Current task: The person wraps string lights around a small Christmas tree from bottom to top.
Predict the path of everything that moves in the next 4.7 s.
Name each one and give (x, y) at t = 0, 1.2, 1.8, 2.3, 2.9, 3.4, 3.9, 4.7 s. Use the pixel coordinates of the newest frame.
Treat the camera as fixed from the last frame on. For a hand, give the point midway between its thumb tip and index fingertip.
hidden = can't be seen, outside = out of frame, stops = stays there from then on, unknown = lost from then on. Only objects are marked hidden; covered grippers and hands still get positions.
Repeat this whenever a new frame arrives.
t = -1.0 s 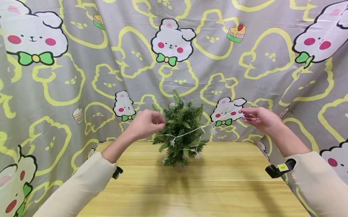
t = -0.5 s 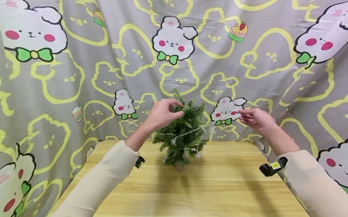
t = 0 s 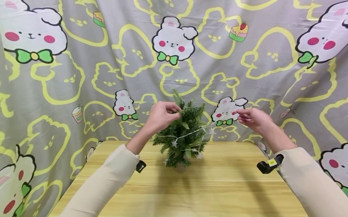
right hand: (238, 111) (239, 112) (207, 84) (185, 88) (184, 101) (188, 100) (185, 108) (185, 108)

